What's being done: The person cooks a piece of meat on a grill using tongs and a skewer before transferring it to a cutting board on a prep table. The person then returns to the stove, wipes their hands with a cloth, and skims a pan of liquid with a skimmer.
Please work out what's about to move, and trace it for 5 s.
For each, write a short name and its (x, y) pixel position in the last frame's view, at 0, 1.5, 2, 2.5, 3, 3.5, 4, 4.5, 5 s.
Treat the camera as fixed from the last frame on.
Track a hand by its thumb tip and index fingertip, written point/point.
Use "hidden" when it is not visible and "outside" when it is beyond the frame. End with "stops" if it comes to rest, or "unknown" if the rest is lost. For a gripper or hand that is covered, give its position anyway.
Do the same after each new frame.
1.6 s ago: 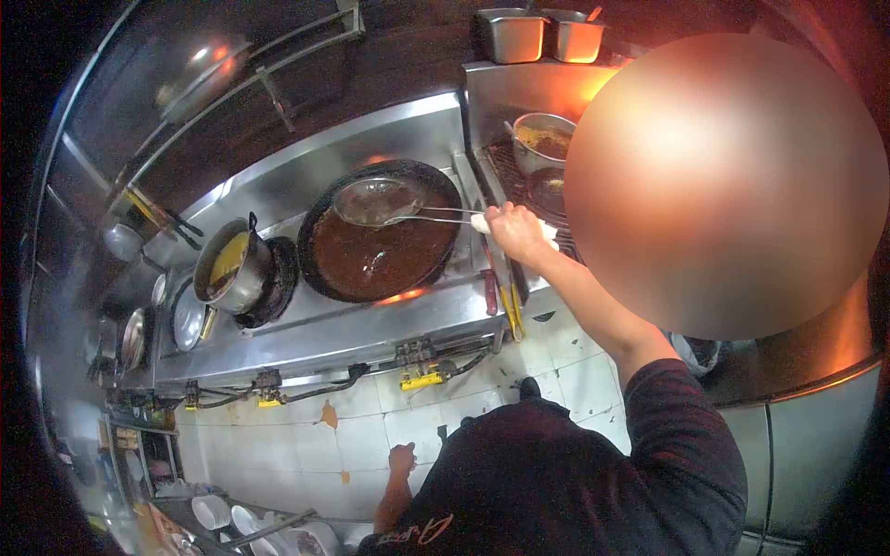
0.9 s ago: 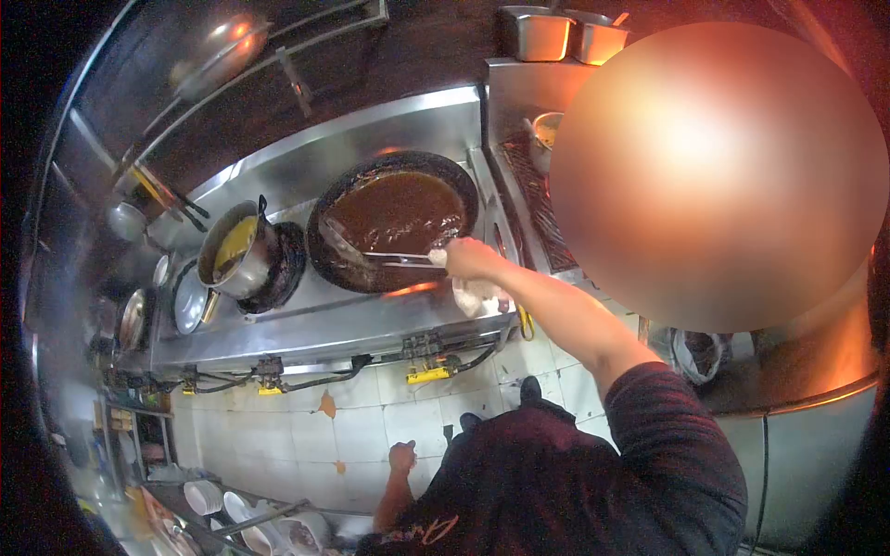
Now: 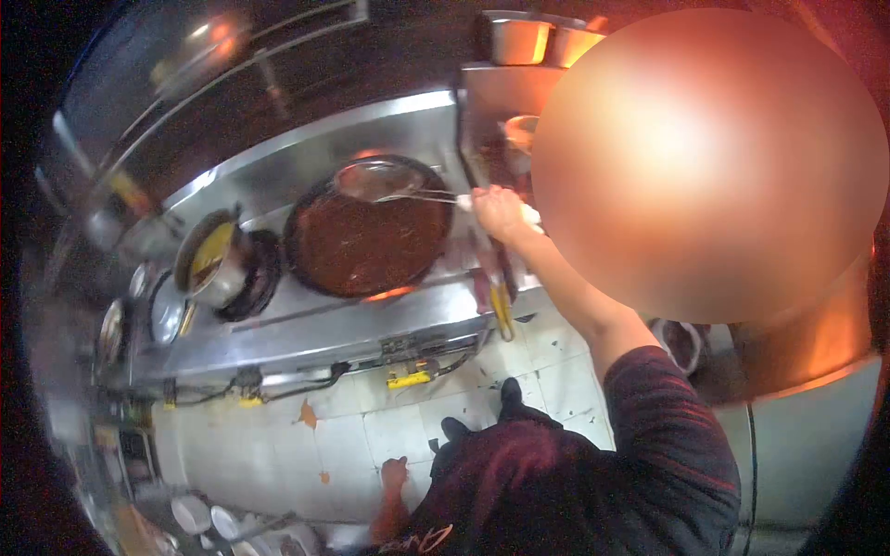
wire mesh skimmer: (400, 186) (561, 152) (550, 152) stops
white cloth: (498, 210) (645, 239) (503, 286) (515, 288) stops
yellow-handled metal tongs: (496, 295) (537, 272) (501, 314) (581, 266) (719, 302) (712, 266) (702, 250) (711, 252) (731, 263)
large wire strainer with long wooden handle: hidden (626, 289) (626, 289) (626, 289) (626, 289) (634, 272) (636, 265) (630, 264) (614, 277)
left hand: (407, 461)/(401, 467) (505, 316)/(498, 315) (473, 378)/(477, 380) (526, 356)/(528, 356) (620, 347)/(608, 347) (635, 336)/(630, 339) (635, 339)/(628, 339) (632, 328)/(626, 329) (625, 310)/(617, 314)
right hand: (479, 202)/(484, 203) (645, 233)/(648, 209) (503, 287)/(508, 257) (533, 315)/(519, 292) (658, 342)/(666, 323) (651, 293)/(662, 275) (643, 272)/(649, 260) (654, 287)/(653, 280) (692, 308)/(681, 293)

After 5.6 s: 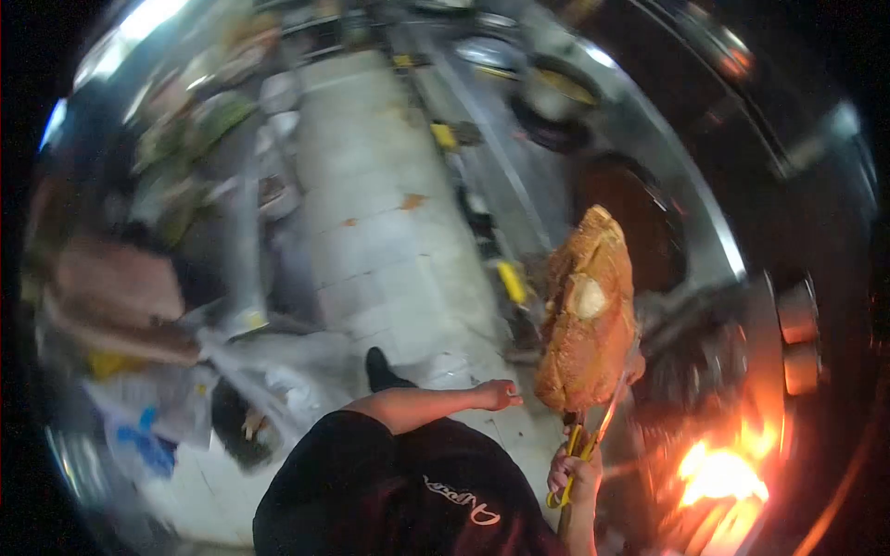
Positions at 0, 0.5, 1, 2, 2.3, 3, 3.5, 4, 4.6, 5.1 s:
yellow-handled metal tongs: (590, 438) (344, 241) (288, 145) (268, 93) (263, 89) (316, 35) (321, 10) (317, 2) (303, 11) (296, 20)
large browned pork leg: (590, 317) (287, 191) (229, 134) (214, 101) (214, 98) (277, 32) (293, 1) outside (276, 15) (257, 28)
clear plastic bag of green vegetables: hidden (169, 204) (169, 204) (192, 197) (189, 190) (189, 180) stops
raw pork belly chunk: hidden hidden hidden hidden hidden (238, 55) (238, 55) (238, 55) (235, 59) (224, 71)
left hand: (517, 405)/(511, 396) (316, 319)/(314, 312) (226, 237)/(226, 241) (173, 191)/(160, 211) (157, 192)/(152, 203) (227, 36)/(225, 37) outside outside (264, 42)/(257, 45) (253, 49)/(239, 53)
right hand: (567, 462)/(567, 432) (341, 287)/(337, 270) (295, 167)/(290, 166) (274, 105)/(270, 110) (273, 96)/(267, 101) (324, 41)/(316, 45) (324, 16)/(320, 19) (322, 5)/(317, 8) (314, 8)/(308, 14) (307, 16)/(306, 19)

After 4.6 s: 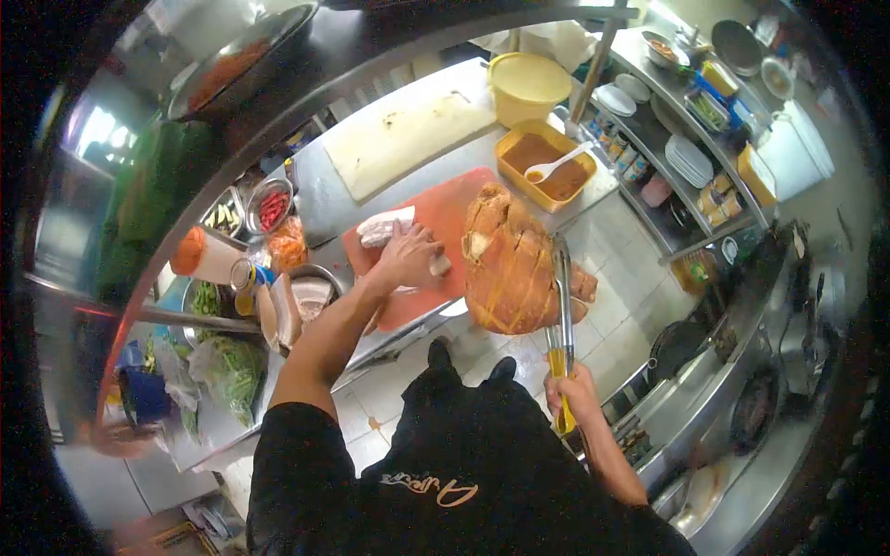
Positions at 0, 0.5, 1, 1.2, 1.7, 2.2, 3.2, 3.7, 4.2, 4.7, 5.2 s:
yellow-handled metal tongs: (560, 336) (541, 317) (550, 331) (541, 314) (534, 298) (546, 302) (562, 320) (569, 317) (575, 312) (570, 312) (565, 317)
large browned pork leg: (515, 264) (467, 226) (453, 228) (452, 222) (447, 223) (483, 226) stops
curved raw pork belly slices: (431, 261) (400, 253) (383, 259) stops
raw pork belly chunk: (385, 225) (359, 221) stops
left hand: (436, 281)/(438, 253) (409, 265)/(397, 227) (416, 245)/(417, 234) (435, 256)/(432, 235) (438, 255)/(427, 227) (421, 211)/(418, 208) (421, 262)/(420, 241) (422, 253)/(431, 235) (410, 247)/(416, 224) (415, 253)/(409, 221) (434, 291)/(426, 254)
right hand: (553, 385)/(546, 360) (542, 356)/(541, 352) (544, 391)/(554, 370) (535, 369)/(548, 343) (529, 349)/(539, 330) (540, 351)/(551, 330) (550, 367)/(563, 348) (558, 366)/(572, 344) (565, 361)/(575, 341) (560, 360)/(572, 338) (553, 365)/(562, 350)

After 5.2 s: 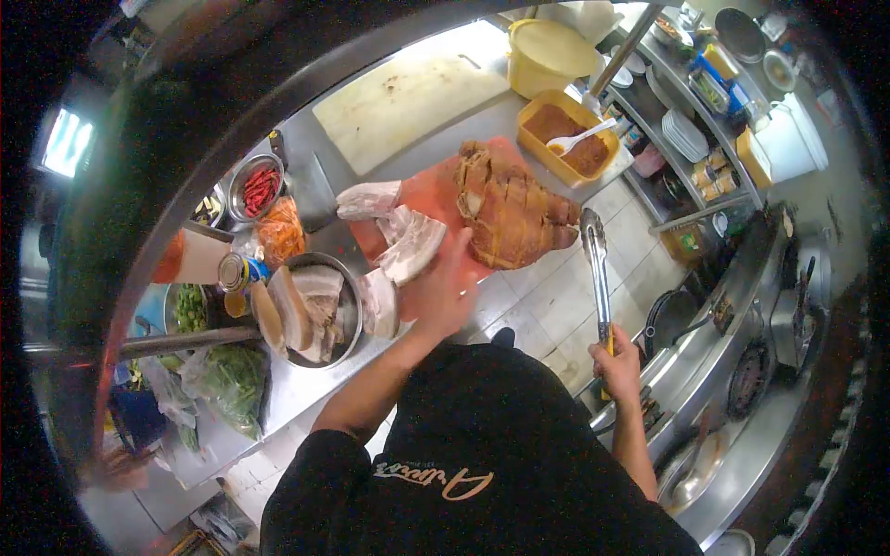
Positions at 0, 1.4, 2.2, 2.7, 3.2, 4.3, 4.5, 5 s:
yellow-handled metal tongs: (602, 299) (586, 301) (582, 300) (527, 287) (278, 511) outside stops
left hand: (474, 279)/(462, 238) (471, 241)/(466, 239) (471, 243)/(467, 238) (437, 311)/(437, 300) (302, 525)/(291, 522) outside outside outside
right hand: (593, 348)/(599, 332) (591, 354)/(597, 329) (593, 356)/(595, 332) (538, 365)/(532, 340) (298, 511)/(285, 497) outside outside outside

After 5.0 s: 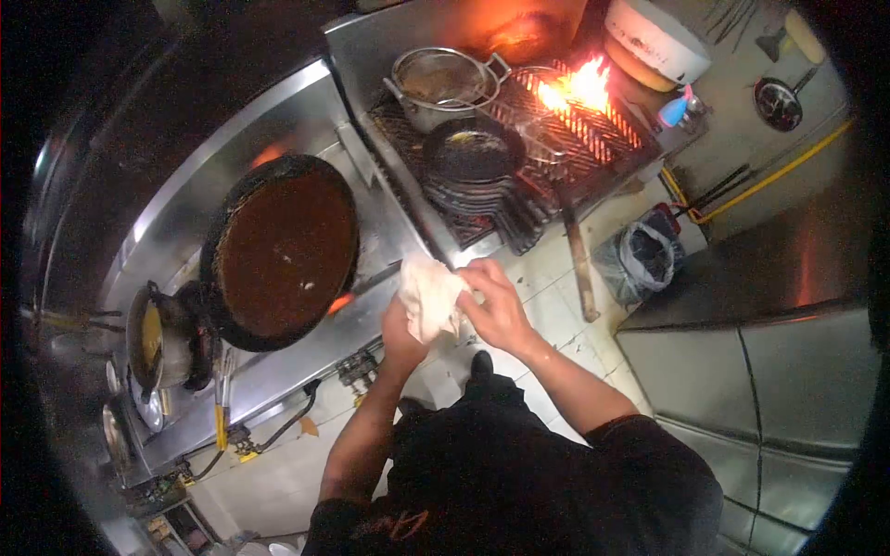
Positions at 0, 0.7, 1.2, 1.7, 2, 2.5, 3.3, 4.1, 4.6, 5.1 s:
wire mesh skimmer: (453, 92) (453, 92) (453, 92) (453, 92) (453, 92) (456, 85) (474, 89) (249, 271) (274, 274) (258, 300)
white cloth: (431, 296) (583, 253) (603, 251) (589, 258) (593, 160) (523, 155) (521, 150) (390, 349) (369, 370) (372, 318)
left hand: (444, 312)/(426, 279) (609, 215)/(609, 219) (639, 288)/(636, 278) (584, 265)/(582, 241) (599, 226)/(591, 208) (566, 240)/(559, 229) (434, 367)/(433, 352) (329, 391)/(316, 365) (316, 385)/(316, 359) (362, 432)/(359, 426)
right hand: (465, 291)/(465, 272) (612, 250)/(600, 237) (649, 258)/(598, 239) (608, 276)/(593, 249) (593, 162)/(598, 146) (538, 152)/(536, 121) (518, 129)/(512, 129) (359, 377)/(356, 361) (343, 389)/(339, 372) (345, 333)/(343, 322)

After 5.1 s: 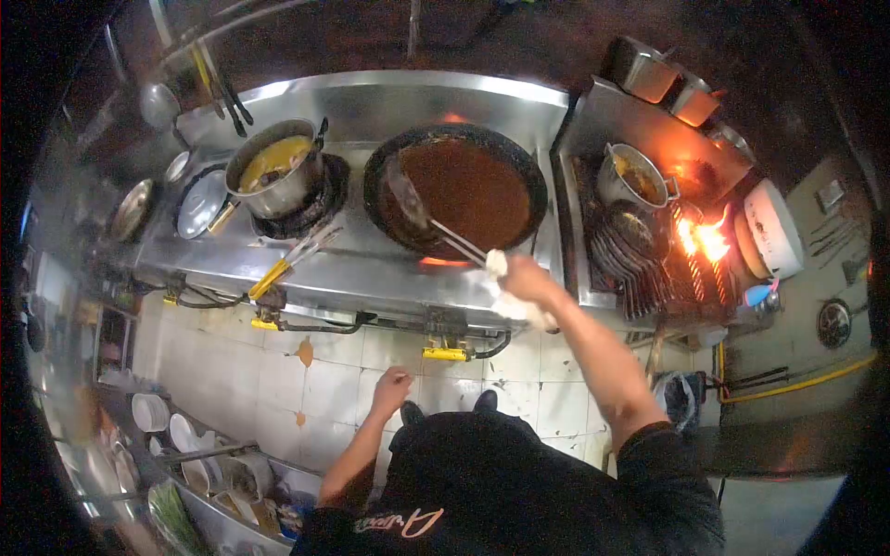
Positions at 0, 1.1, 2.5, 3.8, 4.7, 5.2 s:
wire mesh skimmer: (420, 211) (404, 206) (453, 209) (557, 179) (674, 152) (426, 215)
white cloth: (512, 289) (503, 281) (538, 287) (597, 272) (655, 266) (522, 307)
left hand: (410, 378)/(406, 372) (371, 425)/(371, 425) (373, 420)/(370, 419) (368, 417)/(365, 418) (381, 412)/(377, 412) (371, 419)/(369, 425)
right hand: (503, 280)/(501, 273) (495, 273)/(492, 262) (529, 274)/(533, 267) (604, 274)/(608, 258) (660, 249)/(656, 244) (513, 292)/(509, 283)

